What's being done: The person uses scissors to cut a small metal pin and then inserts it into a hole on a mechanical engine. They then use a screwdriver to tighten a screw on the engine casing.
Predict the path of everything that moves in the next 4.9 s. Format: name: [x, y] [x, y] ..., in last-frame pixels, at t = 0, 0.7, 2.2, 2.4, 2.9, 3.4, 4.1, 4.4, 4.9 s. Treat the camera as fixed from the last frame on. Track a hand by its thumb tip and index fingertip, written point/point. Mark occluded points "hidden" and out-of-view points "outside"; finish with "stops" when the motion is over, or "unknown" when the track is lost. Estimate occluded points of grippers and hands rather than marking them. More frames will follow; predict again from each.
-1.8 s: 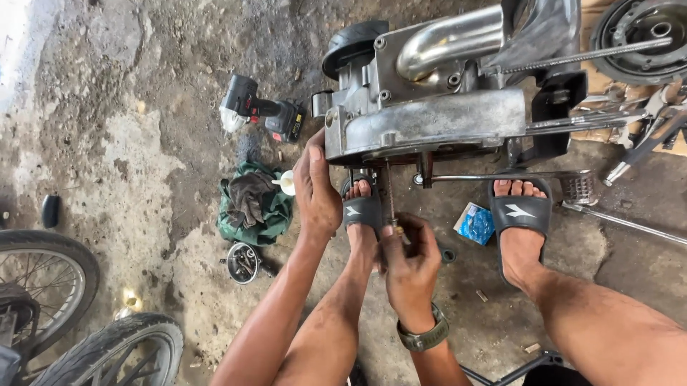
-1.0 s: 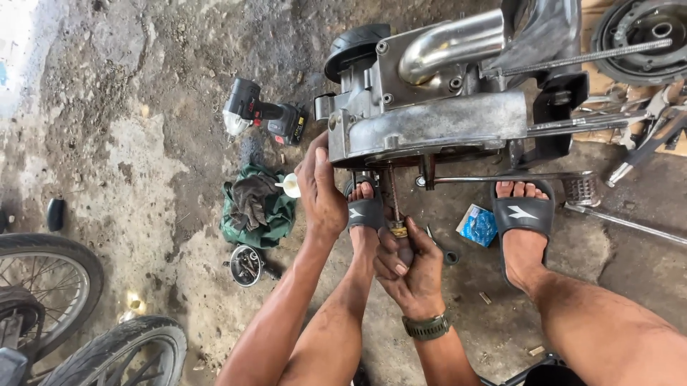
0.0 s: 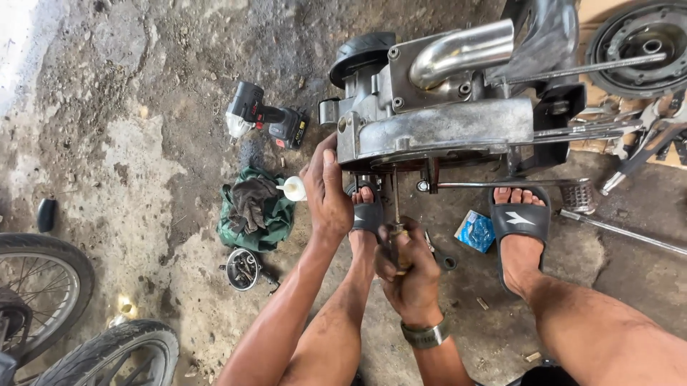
right hand: [401, 240]/[398, 226] [414, 225]/[394, 216] [406, 224]/[395, 245] [409, 225]/[398, 218] [398, 228]/[402, 208] [404, 233]/[401, 235] [411, 222]/[391, 222] [396, 233]/[406, 212] [414, 224]/[386, 212]

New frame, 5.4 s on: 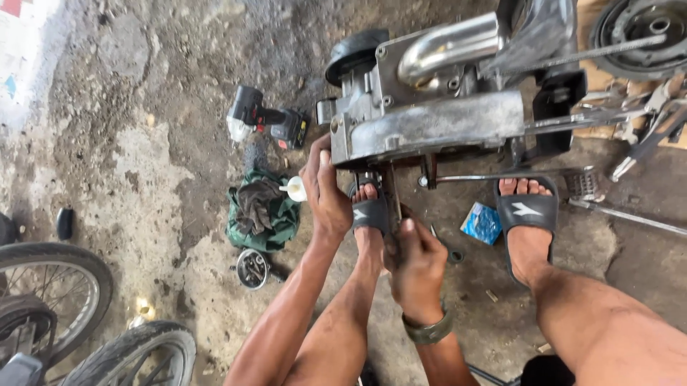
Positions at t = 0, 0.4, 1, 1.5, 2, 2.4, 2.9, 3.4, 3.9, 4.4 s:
left hand: [323, 156]/[347, 144] [323, 161]/[345, 142] [328, 154]/[349, 132] [322, 153]/[339, 133] [325, 156]/[340, 134] [324, 152]/[339, 129] [410, 170]/[411, 188] [409, 169]/[417, 179] [408, 163]/[419, 173] [416, 169]/[409, 173]
right hand: [408, 220]/[399, 247] [389, 233]/[398, 231] [413, 221]/[391, 207] [406, 221]/[394, 207] [412, 222]/[391, 202] [399, 223]/[406, 201] [427, 225]/[397, 226] [394, 224]/[406, 199] [401, 232]/[410, 211] [413, 232]/[391, 233]

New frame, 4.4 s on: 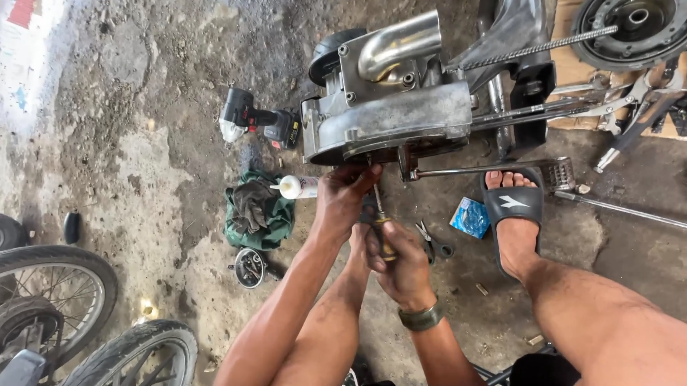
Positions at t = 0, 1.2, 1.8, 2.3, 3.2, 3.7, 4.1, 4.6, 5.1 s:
left hand: [386, 164]/[381, 169] [371, 162]/[378, 167] [370, 163]/[379, 168] [380, 166]/[381, 167] [373, 161]/[385, 162] [377, 164]/[380, 166] [383, 173]/[378, 172] [380, 167]/[380, 167] [381, 175]/[374, 174]
right hand: [388, 225]/[368, 227] [384, 220]/[370, 234] [386, 220]/[371, 239] [405, 219]/[374, 226] [391, 227]/[363, 218] [401, 219]/[369, 234] [370, 227]/[384, 210] [381, 237]/[380, 226] [383, 224]/[373, 230]

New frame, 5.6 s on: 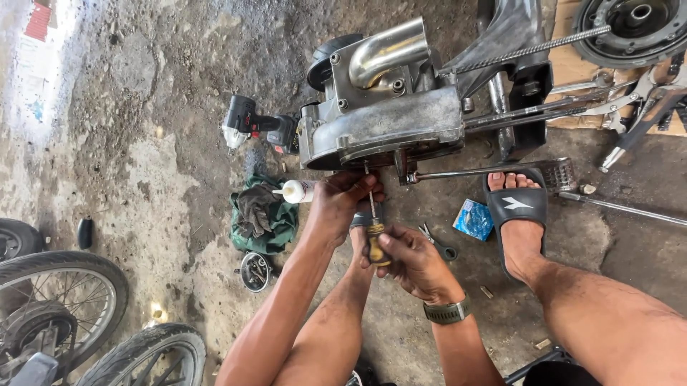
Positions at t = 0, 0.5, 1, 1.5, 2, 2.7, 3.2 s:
left hand: [374, 176]/[374, 175] [374, 177]/[373, 178] [362, 170]/[373, 169] [364, 162]/[376, 162] [361, 165]/[377, 160] [360, 163]/[377, 162] [365, 186]/[372, 191]
right hand: [381, 238]/[369, 235] [379, 228]/[362, 230] [375, 240]/[372, 229] [378, 228]/[368, 215] [381, 226]/[371, 219] [376, 228]/[368, 213] [385, 227]/[378, 234]

